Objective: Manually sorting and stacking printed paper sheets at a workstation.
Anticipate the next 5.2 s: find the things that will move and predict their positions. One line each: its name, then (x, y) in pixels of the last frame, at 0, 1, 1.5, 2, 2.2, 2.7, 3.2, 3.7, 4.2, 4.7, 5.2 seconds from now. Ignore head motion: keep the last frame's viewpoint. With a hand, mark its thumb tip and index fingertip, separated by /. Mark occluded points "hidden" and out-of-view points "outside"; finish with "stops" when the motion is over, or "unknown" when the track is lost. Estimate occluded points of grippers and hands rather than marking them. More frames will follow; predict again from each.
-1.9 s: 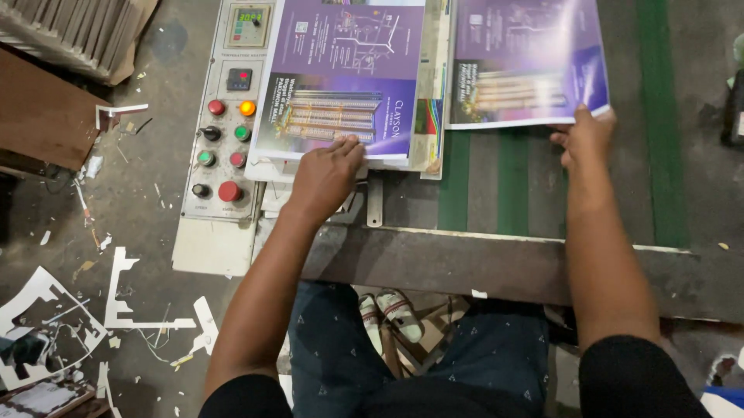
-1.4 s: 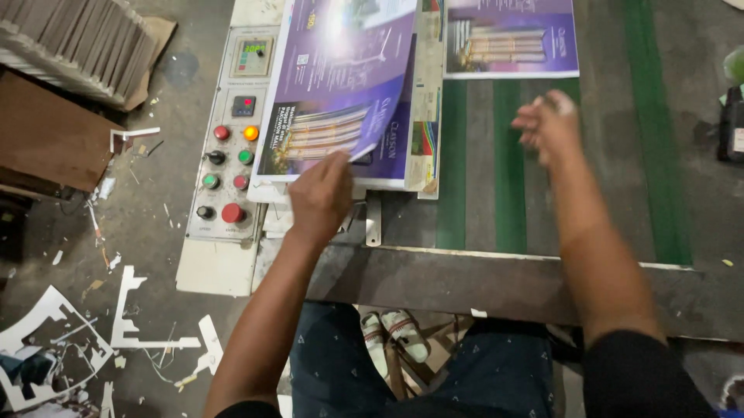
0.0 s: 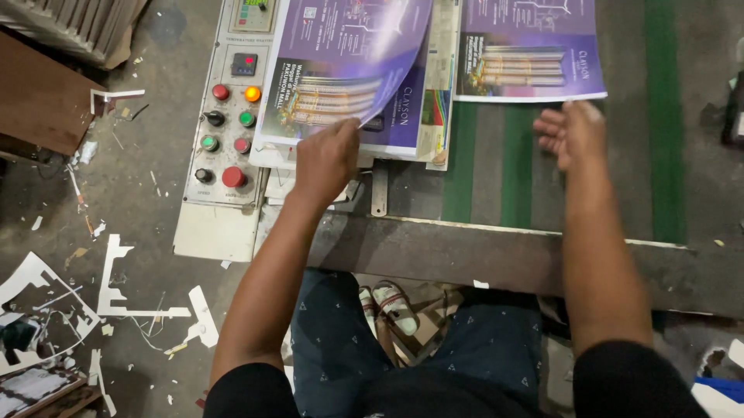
purple printed sheet: (346, 58) (532, 166) (495, 139) (495, 139) (495, 139) hidden hidden hidden hidden hidden hidden
purple printed sheet: hidden (345, 86) (335, 93) (451, 233) (520, 212) (527, 248) (518, 301) (518, 301) (518, 301) hidden hidden
purple printed sheet: hidden hidden hidden (336, 80) (336, 80) (336, 80) (344, 78) (436, 181) (510, 179) (545, 163) (545, 71)
purple printed sheet: hidden hidden hidden hidden hidden hidden hidden (325, 98) (325, 98) (325, 98) (358, 59)
left hand: (358, 136)/(359, 131) (360, 142)/(353, 138) (355, 152)/(352, 144) (432, 225)/(445, 214) (374, 149)/(343, 103) (361, 134)/(347, 134) (340, 134)/(343, 131) (472, 284)/(474, 272) (406, 208)/(412, 188) (372, 133)/(356, 103) (365, 120)/(354, 114)
right hand: (569, 102)/(563, 99) (570, 204)/(570, 198) (550, 178)/(548, 165) (548, 260)/(551, 246) (589, 263)/(594, 248) (579, 244)/(581, 232) (558, 208)/(563, 194) (498, 266)/(491, 239) (560, 273)/(563, 260) (575, 231)/(573, 219) (564, 137)/(555, 133)

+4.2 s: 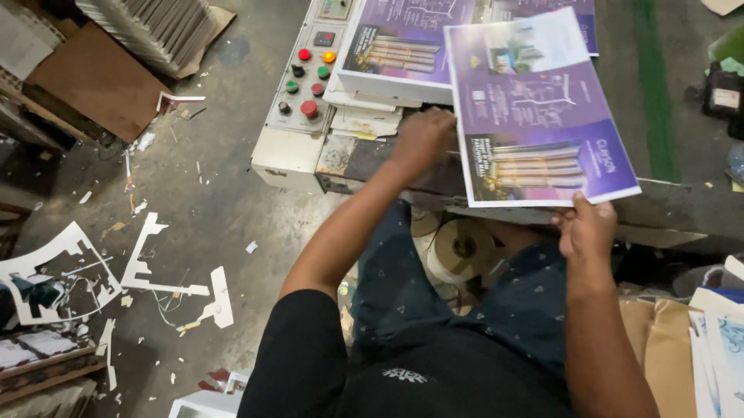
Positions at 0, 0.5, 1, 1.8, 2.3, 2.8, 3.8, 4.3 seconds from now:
purple printed sheet: (532, 107) (557, 103) (552, 44) (582, 19) hidden hidden hidden hidden
purple printed sheet: (401, 37) (401, 37) (423, 14) (519, 74) (554, 90) (549, 56) (548, 13) hidden
purple printed sheet: hidden hidden hidden (442, 3) (442, 3) outside (579, 88) (570, 70)
purple printed sheet: hidden hidden hidden hidden hidden hidden (412, 25) (409, 42)
left hand: (449, 135)/(454, 120) (419, 89)/(408, 66) (416, 75)/(407, 74) (436, 100)/(440, 95) (418, 81)/(406, 74) (417, 77)/(409, 76) (422, 99)/(406, 69) (407, 74)/(410, 75)
right hand: (577, 193)/(577, 184) (585, 166)/(581, 160) (568, 101)/(561, 103) (563, 162)/(560, 155) (583, 162)/(578, 159) (573, 131)/(573, 131) (602, 198)/(599, 192) (581, 174)/(577, 169)

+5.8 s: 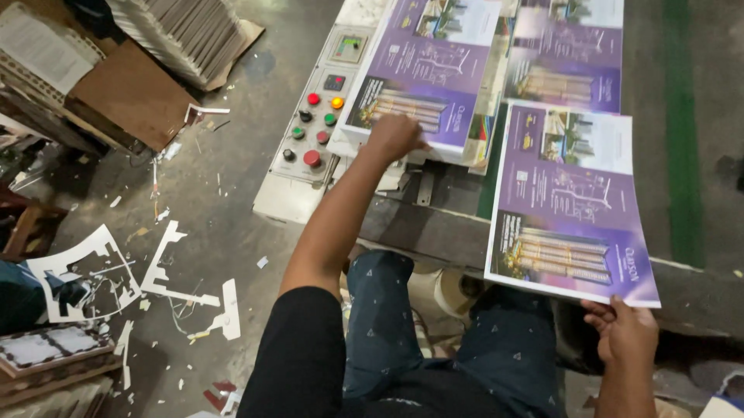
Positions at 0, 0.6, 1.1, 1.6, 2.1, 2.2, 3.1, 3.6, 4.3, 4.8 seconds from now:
purple printed sheet: (567, 200) (563, 143) (548, 119) (548, 119) (548, 119) hidden hidden hidden hidden hidden
purple printed sheet: (424, 64) (422, 96) (427, 135) (513, 182) (537, 196) (540, 190) (571, 82) (571, 82) (571, 82) hidden
purple printed sheet: hidden hidden (420, 95) (420, 95) (420, 95) (420, 95) (420, 95) (435, 79) (574, 168) (561, 151)
left hand: (428, 151)/(410, 140) (427, 135)/(423, 128) (478, 233)/(474, 218) (299, 152)/(289, 142) (297, 152)/(283, 142) (300, 153)/(287, 144) (419, 153)/(409, 126) (444, 142)/(447, 141) (425, 150)/(407, 114) (424, 145)/(409, 134)
right hand: (615, 296)/(613, 289) (595, 217)/(589, 213) (507, 242)/(503, 228) (595, 283)/(599, 275) (609, 299)/(611, 293) (605, 291)/(607, 286) (586, 218)/(588, 210) (518, 238)/(511, 227) (603, 269)/(600, 260) (585, 224)/(578, 220)

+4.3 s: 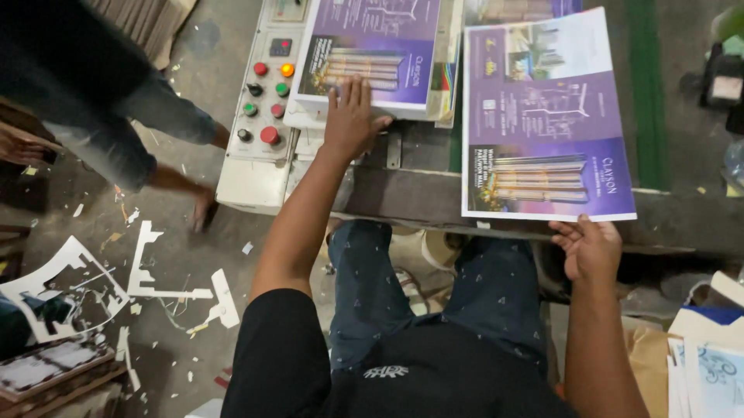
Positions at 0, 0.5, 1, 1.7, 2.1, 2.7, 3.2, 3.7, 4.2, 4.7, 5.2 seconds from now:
purple printed sheet: (544, 116) (529, 100) (445, 10) (445, 10) (445, 10) hidden hidden hidden hidden hidden hidden
purple printed sheet: (370, 46) (370, 46) (374, 53) (477, 129) (474, 152) (474, 115) (531, 70) (531, 70) (531, 70) hidden hidden
purple printed sheet: hidden hidden hidden (367, 54) (367, 54) (360, 73) (364, 70) (434, 104) (513, 135) (518, 123) (525, 87)
purple printed sheet: hidden hidden hidden hidden hidden hidden hidden (365, 75) (365, 75) (365, 75) (360, 60)
left hand: (389, 116)/(364, 80) (388, 111)/(370, 101) (391, 108)/(393, 106) (396, 112)/(390, 80) (393, 95)/(374, 76) (381, 100)/(367, 103) (361, 105)/(362, 106) (465, 201)/(462, 183) (377, 123)/(354, 89) (370, 107)/(358, 102) (355, 100)/(360, 93)
right hand: (582, 215)/(578, 207) (561, 173)/(554, 169) (516, 194)/(511, 186) (578, 224)/(580, 215) (570, 235)/(573, 230) (547, 181)/(542, 177) (541, 157)/(539, 151) (487, 188)/(479, 182) (563, 232)/(560, 221) (549, 204)/(545, 198) (520, 212)/(521, 200)

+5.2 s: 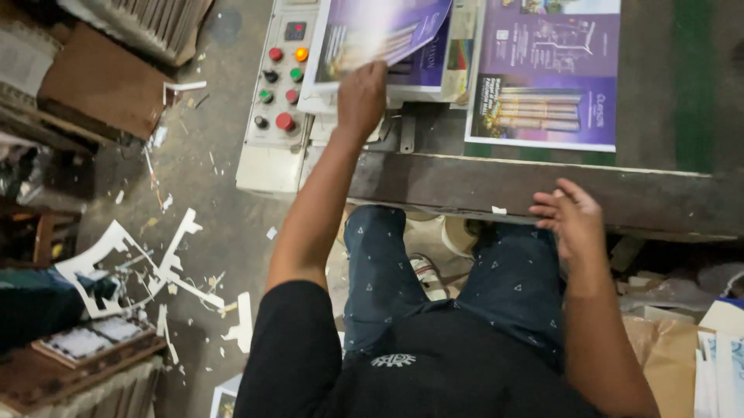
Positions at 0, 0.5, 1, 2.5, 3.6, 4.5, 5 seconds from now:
purple printed sheet: (381, 35) (465, 84) (560, 108) (554, 29) (554, 29) hidden hidden
purple printed sheet: hidden (393, 25) (393, 25) (387, 23) (568, 135) (550, 50) (543, 13)
left hand: (378, 79)/(383, 71) (486, 199)/(486, 182) (416, 90)/(388, 52) (388, 89)/(390, 86) (414, 107)/(387, 69) (390, 95)/(388, 95) (385, 88)/(384, 88)
right hand: (558, 193)/(560, 179) (509, 182)/(501, 176) (603, 212)/(599, 204) (545, 186)/(544, 171) (614, 234)/(607, 226) (583, 182)/(591, 169) (536, 106)/(567, 76)

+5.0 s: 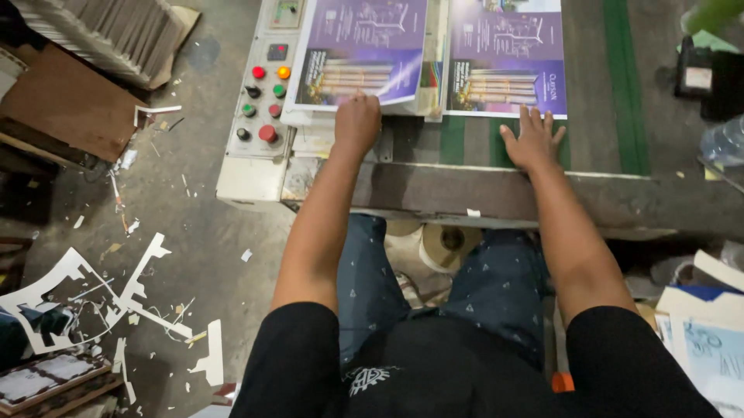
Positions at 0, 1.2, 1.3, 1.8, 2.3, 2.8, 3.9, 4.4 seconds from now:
purple printed sheet: (506, 49) outside outside hidden hidden hidden hidden hidden
purple printed sheet: (363, 46) (481, 124) (501, 124) (517, 111) (521, 104) (308, 57) (447, 13) (527, 44)
purple printed sheet: hidden hidden hidden hidden (548, 148) (527, 87) outside hidden
left hand: (371, 107)/(369, 107) (407, 123)/(402, 99) (396, 116)/(373, 76) (472, 178)/(481, 144) (500, 158)/(501, 151) (300, 114)/(321, 133) (470, 111)/(477, 79) (415, 106)/(386, 73)
right hand: (503, 127)/(527, 102) (549, 205)/(544, 200) (562, 210)/(558, 203) (548, 199)/(549, 202) (529, 175)/(521, 169) (560, 156)/(558, 150) (483, 142)/(478, 120) (565, 124)/(557, 123)

